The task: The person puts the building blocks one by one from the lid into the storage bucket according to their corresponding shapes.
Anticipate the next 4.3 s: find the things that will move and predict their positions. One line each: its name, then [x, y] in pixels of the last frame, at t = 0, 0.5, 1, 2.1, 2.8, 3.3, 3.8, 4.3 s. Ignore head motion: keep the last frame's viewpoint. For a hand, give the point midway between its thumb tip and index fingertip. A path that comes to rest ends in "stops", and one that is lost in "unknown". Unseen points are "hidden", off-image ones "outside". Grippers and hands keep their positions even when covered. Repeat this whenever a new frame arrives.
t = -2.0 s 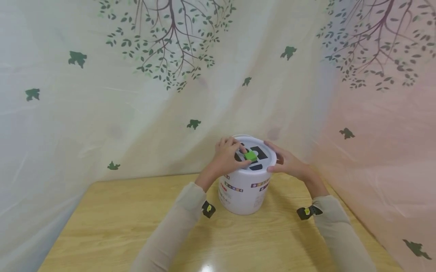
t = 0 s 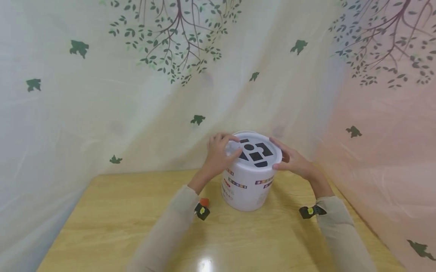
left hand: [241, 146] [214, 166] [208, 189] [205, 200] stops

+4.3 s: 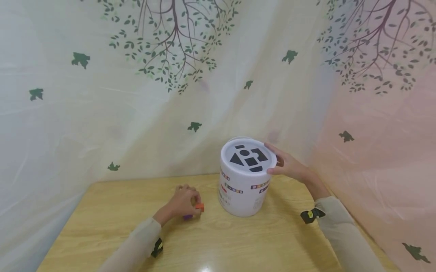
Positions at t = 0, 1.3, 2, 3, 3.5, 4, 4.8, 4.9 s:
flat orange block: [200, 207] [208, 154] [229, 141] [238, 142] [239, 143] [240, 143] hidden hidden
left hand: [200, 208] [208, 156] [228, 141] [239, 143] [239, 143] [240, 144] [239, 140] [239, 140]

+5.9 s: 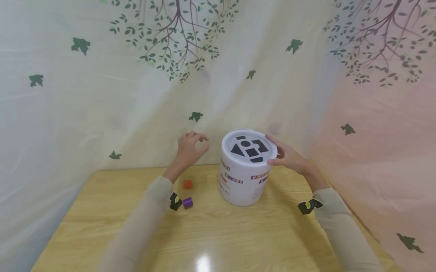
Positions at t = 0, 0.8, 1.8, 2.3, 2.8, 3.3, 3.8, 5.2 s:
orange cube block: [188, 184] [188, 184] [188, 185] [187, 185] [186, 183] [186, 174] [192, 161] [241, 145]
left hand: [209, 142] [188, 174] [186, 187] [185, 187] [184, 185] [184, 175] [189, 162] [237, 147]

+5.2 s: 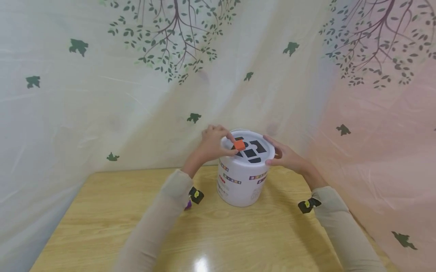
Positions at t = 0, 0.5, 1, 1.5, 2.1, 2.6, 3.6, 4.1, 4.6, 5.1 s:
orange cube block: [239, 146] [247, 147] [249, 148] [251, 150] [251, 151] hidden hidden hidden hidden hidden
left hand: [236, 147] [244, 149] [246, 150] [247, 151] [246, 153] [247, 150] [247, 149] [237, 150] [208, 159] [199, 173]

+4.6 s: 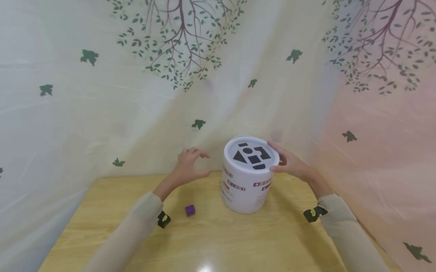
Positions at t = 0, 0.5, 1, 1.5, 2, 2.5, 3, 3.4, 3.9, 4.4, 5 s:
purple cylinder block: [190, 210] [190, 210] [190, 210] [190, 209] [188, 203] [188, 201] [190, 199] [193, 194] [197, 184] [202, 173] [214, 156]
left hand: [212, 164] [203, 179] [198, 193] [193, 207] [190, 204] [189, 203] [191, 201] [196, 196] [200, 186] [205, 174] [216, 156]

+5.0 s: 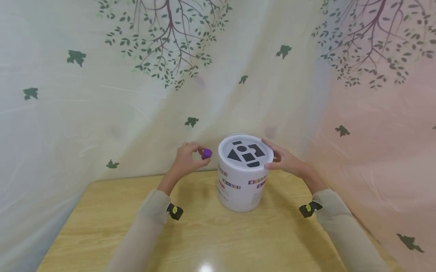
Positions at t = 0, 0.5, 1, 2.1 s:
purple cylinder block: [206, 154] [218, 141] [234, 139] hidden
left hand: [209, 155] [222, 142] [237, 141] unknown

